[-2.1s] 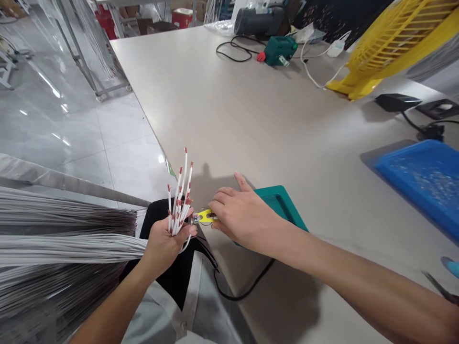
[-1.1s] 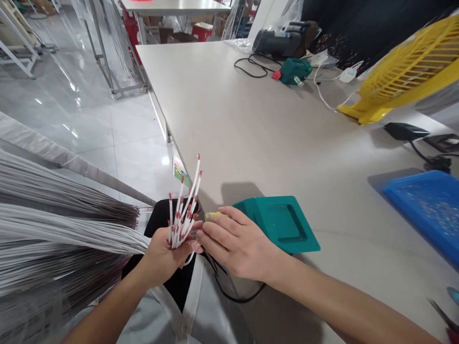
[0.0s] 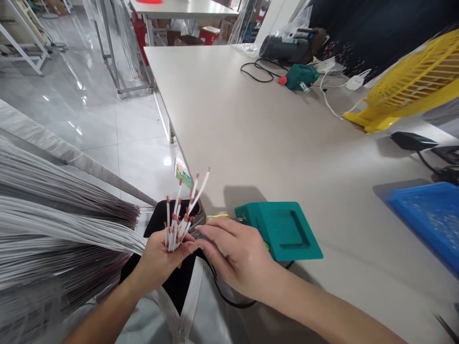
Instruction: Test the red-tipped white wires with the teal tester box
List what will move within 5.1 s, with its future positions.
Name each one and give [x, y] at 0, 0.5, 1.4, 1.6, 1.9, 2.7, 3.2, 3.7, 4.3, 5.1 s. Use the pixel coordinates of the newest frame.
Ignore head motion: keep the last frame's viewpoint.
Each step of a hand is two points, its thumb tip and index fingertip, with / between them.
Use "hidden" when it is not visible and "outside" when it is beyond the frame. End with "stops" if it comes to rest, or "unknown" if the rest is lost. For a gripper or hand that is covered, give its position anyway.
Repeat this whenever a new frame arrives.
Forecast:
bundle of red-tipped white wires: [174, 236] [149, 228] [166, 233] [158, 234] [160, 233] [156, 225] [163, 230] [156, 224] [157, 225] [155, 231]
left hand: [221, 243]/[215, 251] [200, 224]/[206, 225] [214, 235]/[214, 239] [210, 235]/[212, 239] [211, 237]/[211, 241] [204, 232]/[203, 242] [216, 248]/[209, 254] [205, 240]/[204, 243] stops
right hand: [231, 243]/[222, 235] [221, 232]/[226, 247] [217, 231]/[211, 236] [215, 229]/[208, 234] [219, 231]/[211, 220] [222, 241]/[213, 235] [217, 242]/[209, 248] [208, 243]/[204, 241] [209, 237]/[204, 239] [220, 240]/[213, 233]

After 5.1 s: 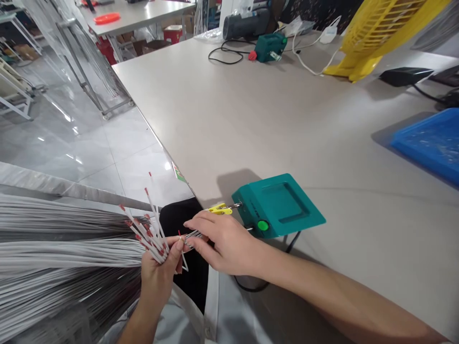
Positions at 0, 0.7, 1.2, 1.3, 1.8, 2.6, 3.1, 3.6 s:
bundle of red-tipped white wires: [156, 247] [162, 247] [159, 248] [162, 248] [166, 245] [182, 223] [188, 222] [193, 222]
left hand: [208, 243]/[212, 244] [212, 245]/[215, 245] [209, 245]/[214, 244] [212, 246]/[216, 245] [215, 243]/[218, 243] [225, 223]/[219, 209] [232, 223]/[227, 210] [233, 224]/[232, 219]
right hand: [219, 239]/[213, 234] [222, 248]/[215, 238] [226, 242]/[227, 245] [223, 242]/[221, 237] [229, 240]/[225, 238] [253, 213]/[253, 212] [257, 209]/[261, 216] [251, 222]/[242, 198]

